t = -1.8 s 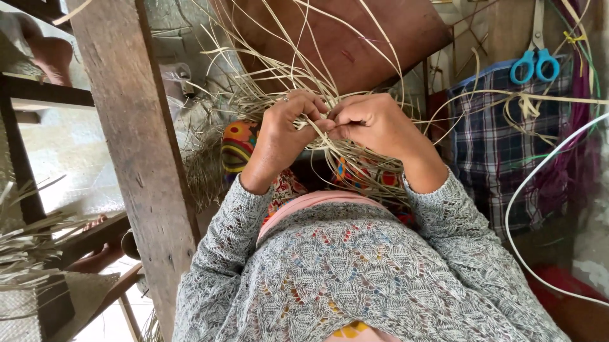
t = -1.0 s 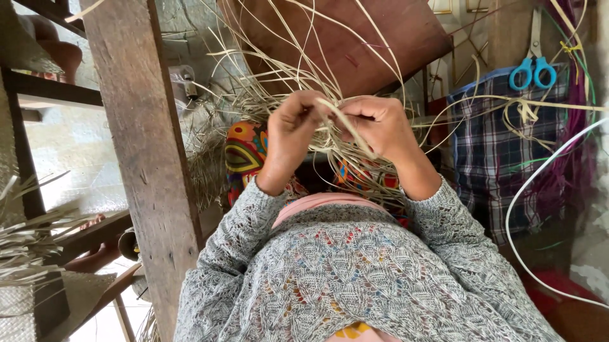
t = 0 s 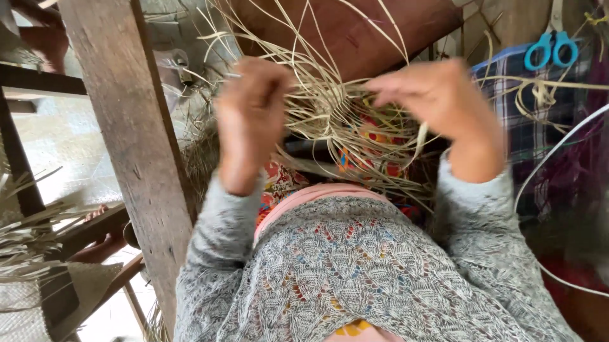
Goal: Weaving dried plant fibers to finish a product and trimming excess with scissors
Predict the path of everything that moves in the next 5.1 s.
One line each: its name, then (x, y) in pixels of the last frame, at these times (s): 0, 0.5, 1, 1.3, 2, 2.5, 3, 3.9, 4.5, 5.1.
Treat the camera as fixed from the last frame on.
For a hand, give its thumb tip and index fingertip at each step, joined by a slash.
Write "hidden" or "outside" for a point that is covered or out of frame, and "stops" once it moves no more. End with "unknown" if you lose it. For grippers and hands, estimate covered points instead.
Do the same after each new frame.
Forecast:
partly woven bundle of dried plant fibers: (331, 106) (349, 100) (346, 101) (350, 101) (342, 106) stops
left hand: (285, 80)/(287, 83) (345, 97)/(345, 98) (349, 123)/(348, 119) (352, 127)/(350, 120) (341, 117)/(339, 115) (340, 104)/(315, 123) (343, 114)/(345, 109) (344, 113)/(320, 128) (341, 115)/(318, 130) (341, 116)/(323, 133)
right hand: (387, 88)/(371, 84) (361, 102)/(356, 92) (379, 82)/(377, 81) (371, 107)/(375, 108) (364, 116)/(366, 113) (353, 112)/(356, 111) (370, 106)/(378, 104) (355, 101)/(362, 99) (347, 104)/(354, 103) (348, 104)/(357, 100)

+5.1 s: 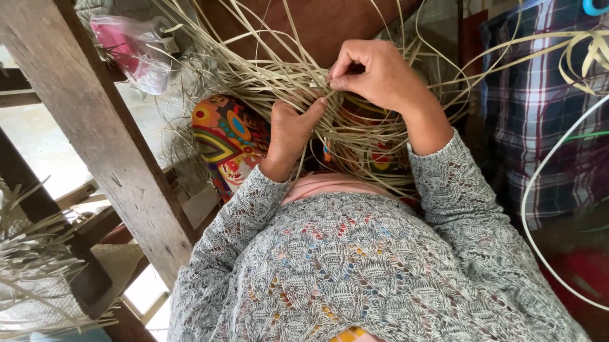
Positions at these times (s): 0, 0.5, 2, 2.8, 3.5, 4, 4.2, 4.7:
partly woven bundle of dried plant fibers: (319, 87) (319, 88) (323, 96) stops
left hand: (325, 99)/(304, 123) (329, 97)/(312, 120) (316, 106)/(315, 116) (316, 110)/(317, 120) (314, 114)/(317, 120) (311, 114)/(316, 118) (307, 111)/(313, 112) (314, 114)/(316, 113)
right hand: (330, 86)/(339, 81) (330, 86)/(339, 83) (336, 87)/(341, 87) (326, 109)/(323, 107) (322, 108)/(320, 107) (320, 107)/(321, 104) stops

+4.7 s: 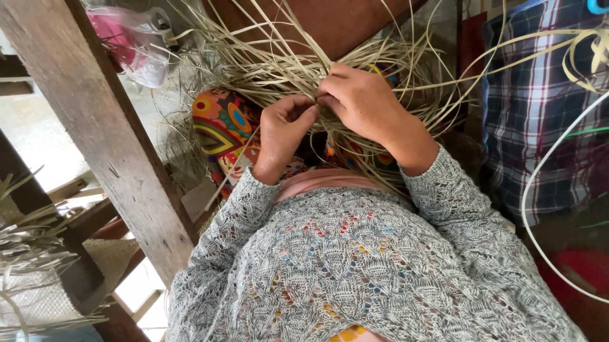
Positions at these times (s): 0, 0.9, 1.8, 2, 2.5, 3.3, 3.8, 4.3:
left hand: (317, 108)/(318, 107) (315, 112)/(314, 118) (317, 112)/(316, 115) (317, 113)/(316, 116) (316, 112)/(314, 118) (316, 112)/(315, 112) (310, 113)/(311, 111) (316, 113)/(316, 118)
right hand: (323, 96)/(326, 97) (412, 7)/outside (349, 86)/(346, 91) (339, 93)/(335, 83) (339, 78)/(340, 76) (322, 97)/(318, 98) (322, 94)/(322, 96) (325, 100)/(320, 97)

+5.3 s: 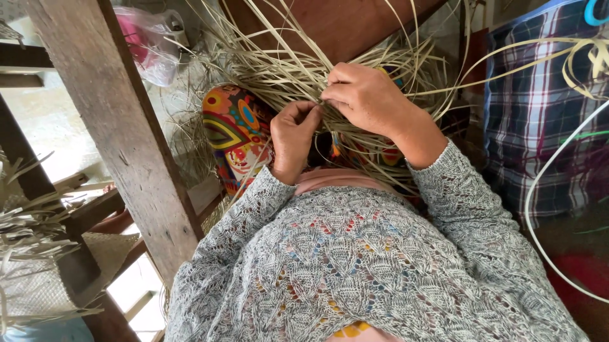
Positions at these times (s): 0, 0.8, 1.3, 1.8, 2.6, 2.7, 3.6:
right hand: (328, 99)/(326, 96) (329, 96)/(334, 103) (315, 102)/(322, 98) (335, 122)/(336, 124) (343, 116)/(347, 120) (338, 120)/(346, 123) (335, 97)/(335, 91)

